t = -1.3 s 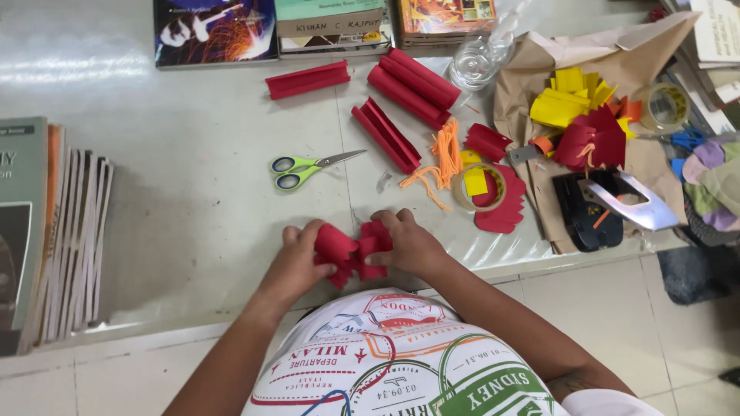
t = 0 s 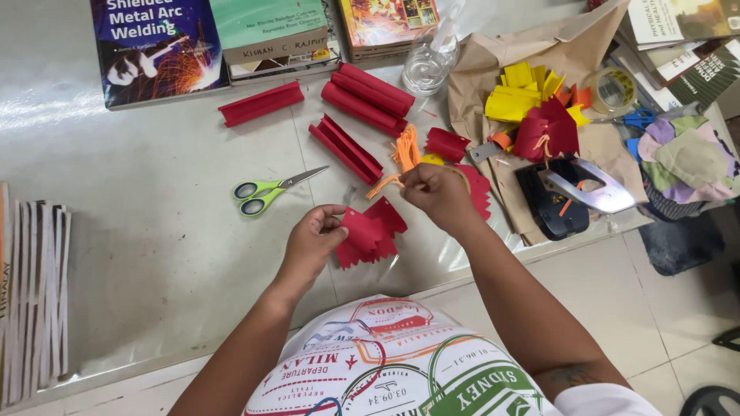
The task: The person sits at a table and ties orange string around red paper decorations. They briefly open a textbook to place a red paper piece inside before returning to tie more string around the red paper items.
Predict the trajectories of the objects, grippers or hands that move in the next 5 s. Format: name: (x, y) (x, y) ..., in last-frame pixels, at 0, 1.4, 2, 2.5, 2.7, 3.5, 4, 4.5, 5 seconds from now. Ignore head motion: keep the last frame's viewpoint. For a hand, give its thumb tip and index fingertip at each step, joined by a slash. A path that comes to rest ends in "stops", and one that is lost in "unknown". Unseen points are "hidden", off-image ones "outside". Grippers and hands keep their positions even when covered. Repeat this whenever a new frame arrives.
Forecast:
red paper piece with jagged edge: (361, 232) (381, 238) (375, 235) (380, 234) (382, 234) (379, 250) (381, 255) (366, 258) (368, 256)
short orange string: (391, 180) (380, 206) (377, 209) (381, 224) (375, 214) (368, 220) (394, 227) (393, 222) (394, 219)
left hand: (346, 230)/(347, 211) (369, 234)/(368, 210) (367, 226)/(372, 205) (371, 221)/(374, 202) (369, 219)/(373, 202) (365, 214)/(354, 201) (380, 227)/(384, 208) (387, 240)/(394, 220) (384, 238)/(396, 224)
right hand: (403, 193)/(404, 190) (385, 213)/(383, 209) (383, 214)/(382, 207) (385, 216)/(384, 208) (387, 218)/(381, 209) (372, 228)/(368, 226) (389, 218)/(387, 214) (395, 216)/(394, 213) (396, 219)/(397, 218)

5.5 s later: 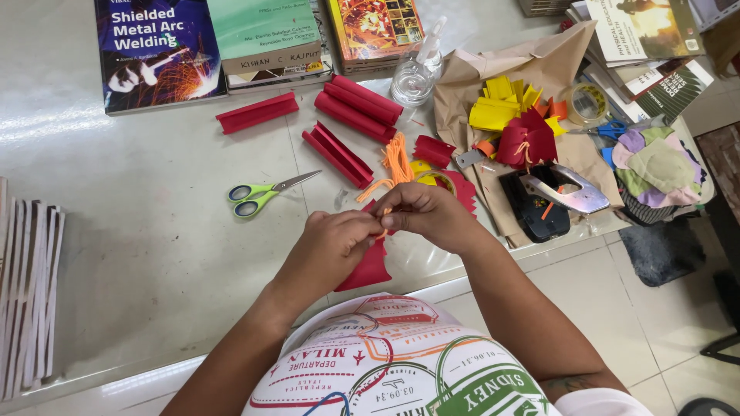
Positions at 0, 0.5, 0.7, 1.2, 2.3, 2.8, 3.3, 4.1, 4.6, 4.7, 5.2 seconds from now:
red paper piece with jagged edge: (367, 267) (363, 268) (362, 268) (356, 263) (352, 239) (345, 260) (348, 269) (356, 272) (352, 280) (349, 278) (350, 269)
short orange string: (384, 223) (382, 225) (382, 232) (379, 236) (361, 215) (366, 228) (362, 238) (372, 240) (373, 233) (372, 228) (367, 220)
left hand: (366, 242)/(380, 229) (361, 246)/(380, 235) (364, 248)/(379, 236) (356, 238)/(367, 228) (339, 208)/(340, 217) (354, 219)/(345, 221) (357, 233)/(352, 228) (369, 257)/(373, 246) (371, 246)/(374, 246) (369, 245)/(367, 245) (368, 236)/(364, 238)
right hand: (388, 219)/(382, 215) (384, 220)/(387, 209) (383, 223)/(379, 221) (382, 225)/(386, 234) (392, 205)/(388, 211) (387, 207)/(382, 216) (375, 219)/(369, 213) (379, 223)/(377, 222) (384, 220)/(382, 214) (390, 212)/(387, 203) (371, 231)/(371, 229)

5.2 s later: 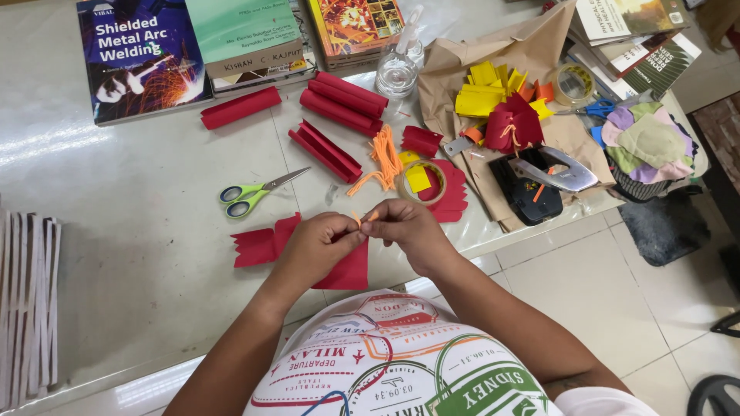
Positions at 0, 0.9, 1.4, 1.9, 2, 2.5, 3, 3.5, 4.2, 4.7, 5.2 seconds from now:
red paper piece with jagged edge: (347, 268) (349, 278) (371, 276) (432, 232) (453, 216) (513, 149) (513, 141) stops
red paper piece with jagged edge: (288, 224) (288, 224) (288, 224) (288, 224) (288, 224) (288, 224) (288, 224) (288, 224) (347, 216) (358, 201) (337, 248)
red paper piece with jagged edge: (254, 247) (254, 247) (254, 247) (254, 247) (254, 247) (254, 247) (254, 247) (255, 259) (317, 242) (320, 234) (320, 234)
red paper piece with jagged edge: (283, 242) (283, 242) (283, 242) (283, 242) (283, 242) (283, 242) (283, 242) (283, 242) (358, 246) (362, 251) (362, 251)
short orange string: (363, 218) (367, 224) (390, 226) hidden hidden hidden (534, 129) stops
left hand: (362, 234)/(359, 236) (370, 241)/(366, 243) (393, 241)/(387, 237) (437, 216)/(430, 210) (450, 215)/(441, 204) (476, 228)/(468, 213) (452, 223)/(445, 209) (262, 245)/(240, 225) (322, 249)/(308, 222) (348, 215)/(333, 188) (328, 232)/(326, 228)
right hand: (365, 229)/(365, 227) (369, 235)/(366, 226) (398, 234)/(391, 200) (457, 218)/(456, 211) (482, 197)/(483, 192) (540, 146)/(538, 132) (488, 176)/(487, 164) (360, 235)/(355, 225) (359, 226)/(358, 210) (380, 200)/(374, 188) (380, 193)/(376, 179)

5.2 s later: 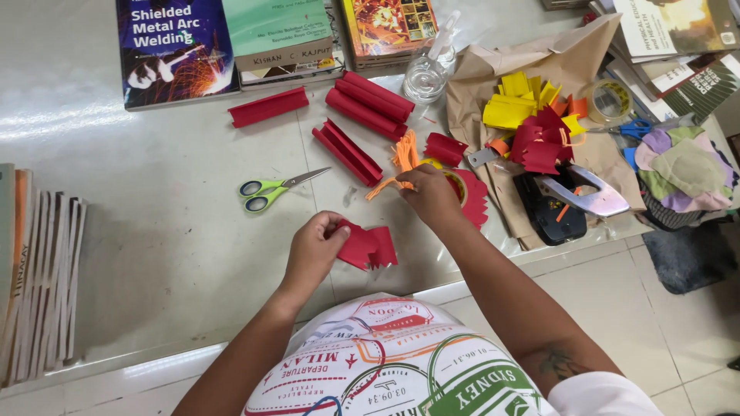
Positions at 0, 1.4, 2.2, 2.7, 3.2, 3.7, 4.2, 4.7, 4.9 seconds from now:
red paper piece with jagged edge: (356, 245) (380, 244) (404, 257) (399, 265) (374, 230) (386, 231) (392, 237) (396, 237) (399, 234)
short orange string: (395, 183) (399, 205) (385, 183) (400, 202) (404, 243) (391, 218) (384, 212) (389, 215) (391, 216)
short orange string: (379, 187) (394, 187) (347, 195) stops
left hand: (348, 228)/(346, 224) (371, 234)/(374, 202) (398, 245)/(404, 190) (394, 253)/(403, 208) (368, 211)/(367, 202) (374, 213)/(376, 207) (381, 221)/(383, 208) (383, 225)/(387, 208) (384, 224)/(391, 209)
right hand: (402, 193)/(399, 178) (425, 185)/(423, 188) (405, 205)/(402, 202) (403, 203)/(395, 195) (396, 211)/(393, 218) (390, 221)/(390, 219) (393, 215)/(393, 214) (393, 219)/(394, 220) (397, 218)/(398, 223)

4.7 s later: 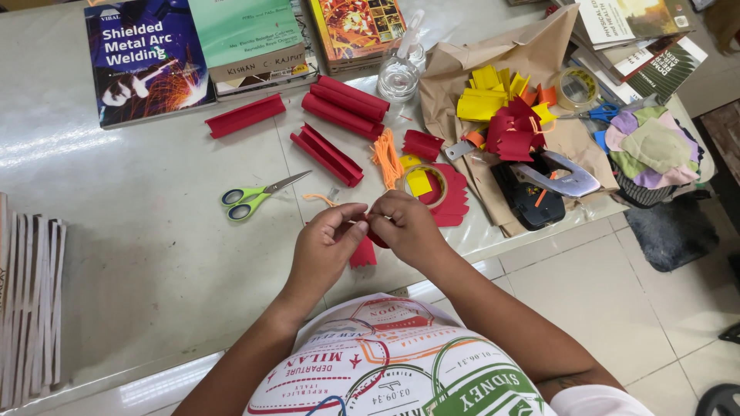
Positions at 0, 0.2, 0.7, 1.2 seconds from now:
left hand: (362, 225)/(365, 208) (363, 223)/(369, 209) (358, 219)/(358, 217) (345, 204)/(345, 202)
right hand: (372, 219)/(373, 219) (377, 217)/(378, 222) (368, 225)/(372, 227) (374, 202)/(373, 203)

